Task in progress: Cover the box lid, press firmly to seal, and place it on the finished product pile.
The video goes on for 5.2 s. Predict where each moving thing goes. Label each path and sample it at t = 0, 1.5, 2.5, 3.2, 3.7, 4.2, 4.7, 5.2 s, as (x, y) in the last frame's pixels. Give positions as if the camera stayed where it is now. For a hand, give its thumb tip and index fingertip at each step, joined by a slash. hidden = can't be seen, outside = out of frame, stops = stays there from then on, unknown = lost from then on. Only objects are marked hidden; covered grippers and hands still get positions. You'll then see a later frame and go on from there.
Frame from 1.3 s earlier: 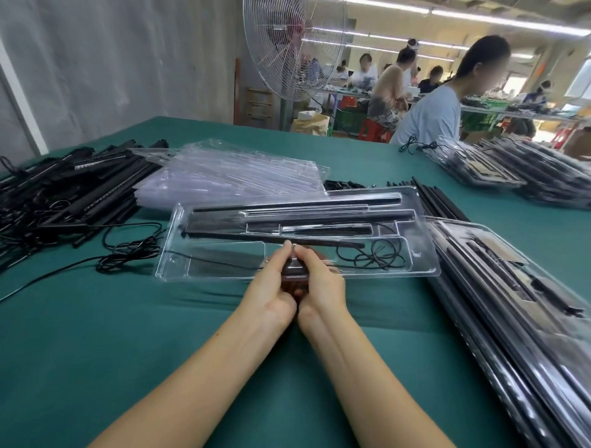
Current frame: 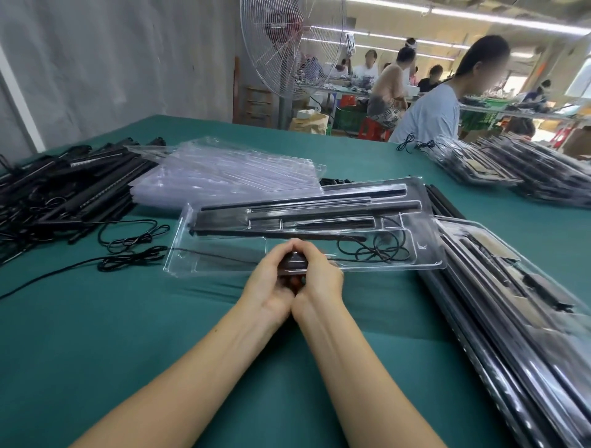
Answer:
clear plastic blister box with black lamp parts and cord: (307, 229) (290, 218) (296, 238) (302, 229) (268, 235) (256, 238) (243, 227) (241, 225)
left hand: (302, 242)/(310, 242) (287, 243)/(294, 240) (297, 249)/(298, 246) (277, 230)/(287, 235) (251, 228)/(253, 242) (246, 242)/(246, 251) (255, 244)/(250, 242) (248, 234)/(243, 236)
right hand: (286, 242)/(296, 248) (292, 248)/(292, 244) (286, 248)/(294, 246) (306, 232)/(299, 238) (365, 242)/(357, 253) (352, 262)/(353, 262) (353, 258)/(351, 259) (349, 241)/(350, 247)

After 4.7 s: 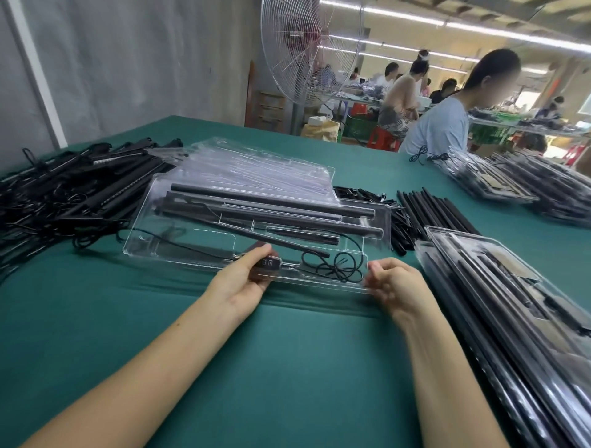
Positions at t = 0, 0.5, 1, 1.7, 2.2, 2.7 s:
clear plastic blister box with black lamp parts and cord: (261, 233) (260, 231) (256, 226) (308, 235) (299, 205) (294, 209)
left hand: (273, 250)/(268, 248) (266, 240)/(262, 242) (253, 234)/(255, 237) (296, 267)/(303, 304) (293, 180)/(282, 187) (293, 174)/(290, 190)
right hand: (369, 269)/(367, 270) (367, 252)/(368, 258) (363, 246)/(360, 247) (397, 239)/(394, 234) (422, 181)/(403, 168) (316, 214)/(302, 221)

